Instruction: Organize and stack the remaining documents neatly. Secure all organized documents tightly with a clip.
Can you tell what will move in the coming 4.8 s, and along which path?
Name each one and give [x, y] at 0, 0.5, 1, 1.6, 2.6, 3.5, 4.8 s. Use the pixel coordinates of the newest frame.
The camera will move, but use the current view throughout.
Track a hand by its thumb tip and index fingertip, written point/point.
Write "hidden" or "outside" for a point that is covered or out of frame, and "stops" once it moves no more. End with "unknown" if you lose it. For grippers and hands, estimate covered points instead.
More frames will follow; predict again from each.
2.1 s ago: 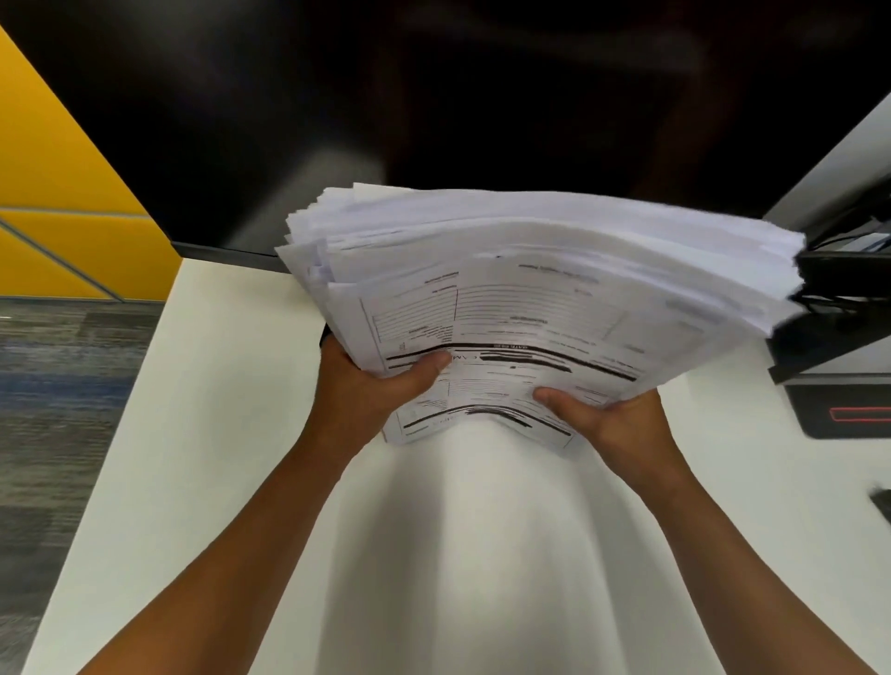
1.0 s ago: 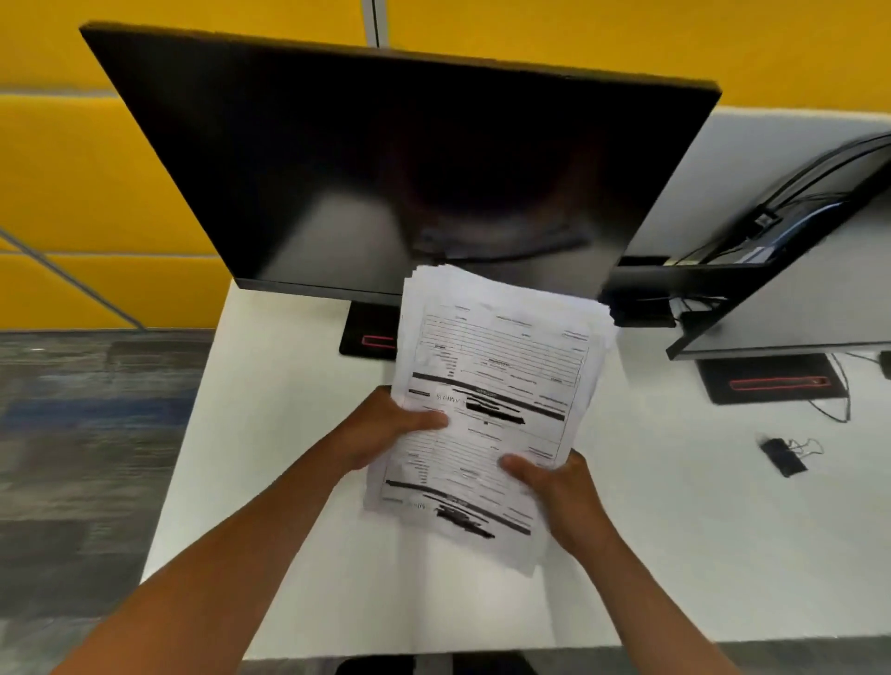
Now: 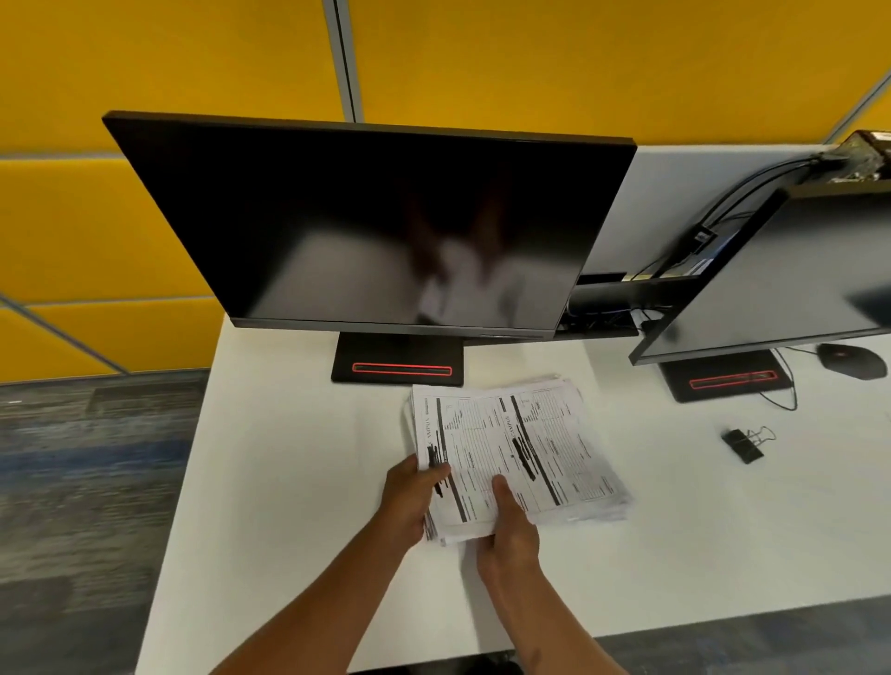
stack of printed paper forms: [510, 457] [447, 501] [460, 505] [464, 510] [471, 521] [470, 528] [472, 530]
black binder clip: [743, 445] [743, 445] [743, 445] [743, 445] [743, 445] [743, 445] [642, 443]
left hand: [450, 472]/[451, 456] [419, 436]/[428, 429] [435, 409]/[412, 368] [419, 412]/[415, 393] [462, 421]/[461, 398] [456, 419]/[450, 417] [451, 432]/[452, 408]
right hand: [488, 480]/[497, 475] [483, 424]/[513, 375] [492, 429]/[486, 420] [498, 422]/[498, 402] [503, 401]/[495, 393] [583, 396]/[587, 385] [628, 439]/[639, 434]

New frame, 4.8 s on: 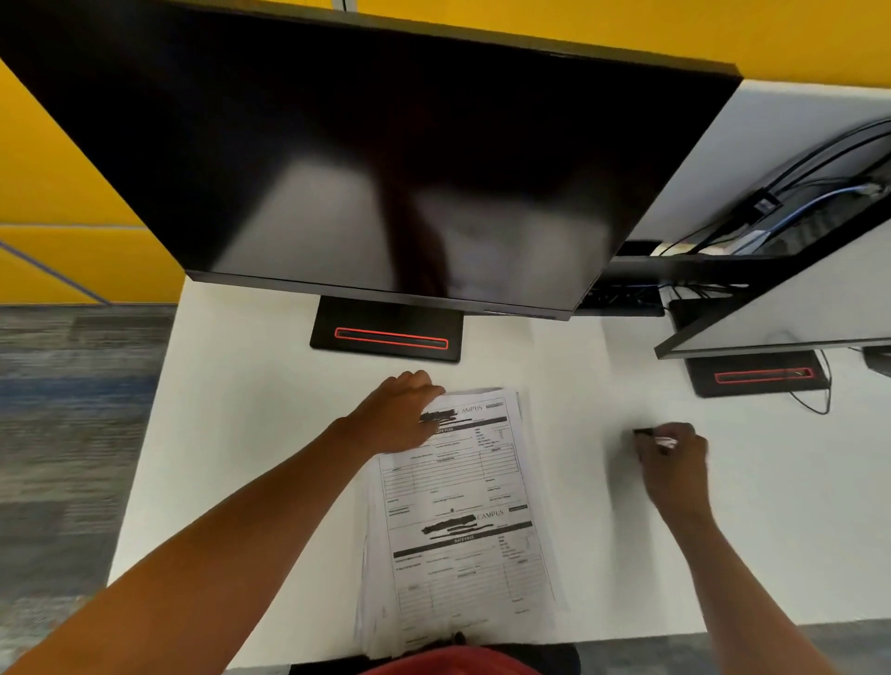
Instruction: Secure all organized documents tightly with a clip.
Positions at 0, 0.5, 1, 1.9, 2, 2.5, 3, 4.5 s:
black binder clip: [651, 440] [485, 394] [484, 399] [451, 381] [443, 378] [459, 376] [472, 370] [471, 362]
left hand: [441, 417]/[445, 388] [490, 393]/[485, 373] [478, 396]/[479, 380] [465, 385]/[467, 387] [453, 382]/[461, 384] [458, 387]/[451, 386] [435, 414]/[433, 385] [440, 404]/[431, 390]
right hand: [639, 438]/[652, 435] [497, 375]/[487, 363] [506, 319]/[485, 371] [469, 313]/[456, 357] [440, 336]/[440, 356] [465, 352]/[453, 357] [475, 348]/[463, 353] [474, 340]/[461, 344]

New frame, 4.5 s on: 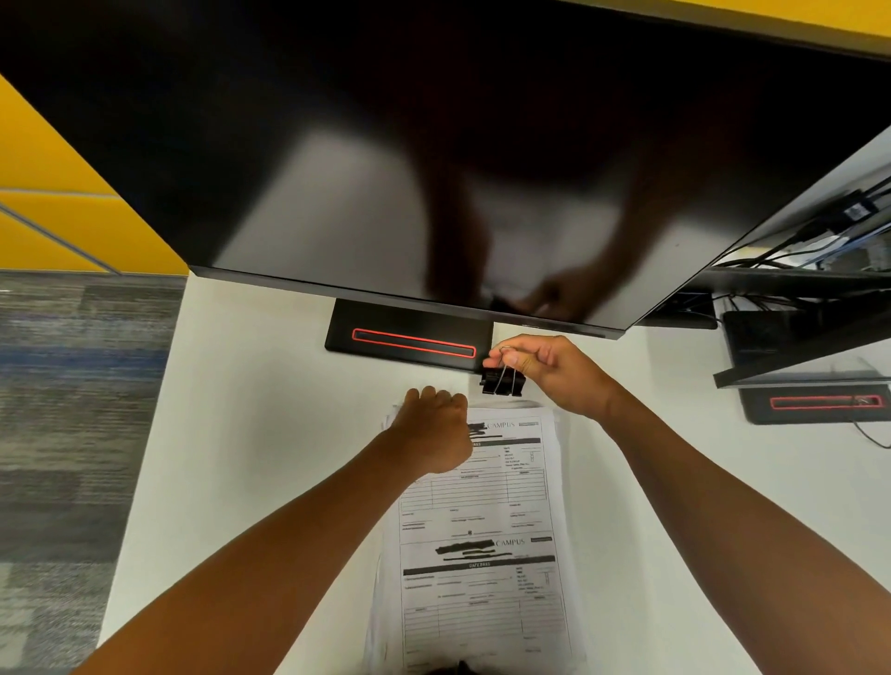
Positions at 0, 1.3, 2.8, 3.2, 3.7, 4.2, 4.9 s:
black binder clip: [503, 380] [481, 412] [476, 409] [473, 408] [469, 414] [477, 412] [471, 417]
left hand: [465, 422]/[455, 403] [462, 427]/[462, 406] [457, 422]/[464, 389] [399, 432]/[388, 411] [414, 570]/[399, 526] [410, 443]/[380, 395] [422, 435]/[416, 399]
right hand: [507, 354]/[492, 357] [481, 384]/[467, 391] [477, 382]/[469, 390] [523, 407]/[536, 373] [545, 549]/[576, 511] [539, 469]/[574, 446] [523, 461]/[543, 415]

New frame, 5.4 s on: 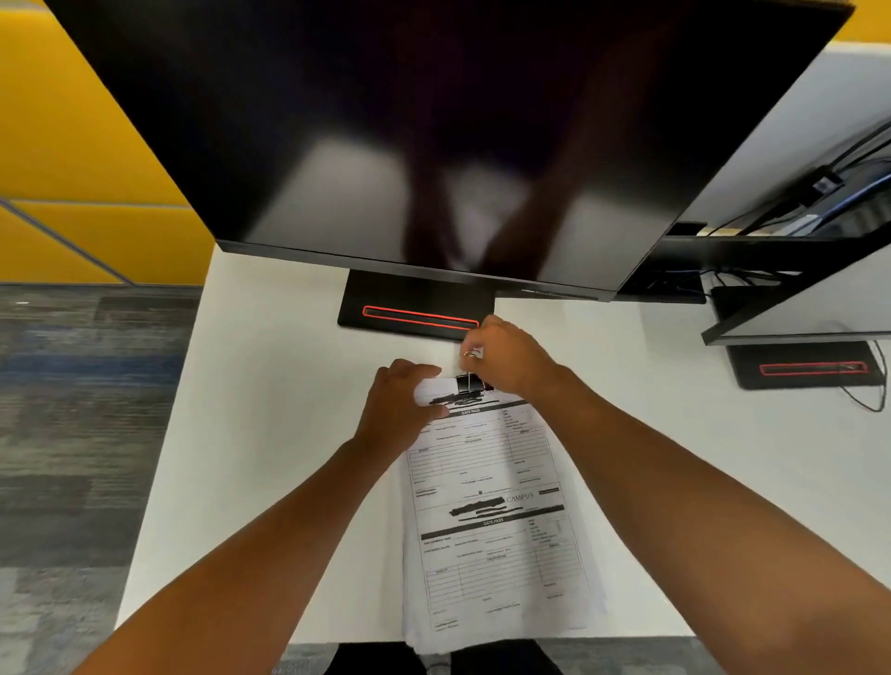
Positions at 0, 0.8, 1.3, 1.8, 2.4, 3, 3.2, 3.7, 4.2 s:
left hand: [446, 402]/[435, 368] [442, 396]/[438, 370] [440, 400]/[443, 375] [430, 382]/[439, 374] [432, 391]/[432, 375] [393, 430]/[372, 406] [417, 498]/[425, 474] [445, 507]/[391, 459] [454, 556]/[398, 477]
right hand: [465, 360]/[464, 354] [473, 381]/[476, 371] [469, 363]/[457, 339] [470, 358]/[461, 349] [464, 355]/[455, 350] [527, 358]/[542, 336] [563, 466]/[573, 461] [573, 488]/[573, 472] [532, 517]/[563, 481]

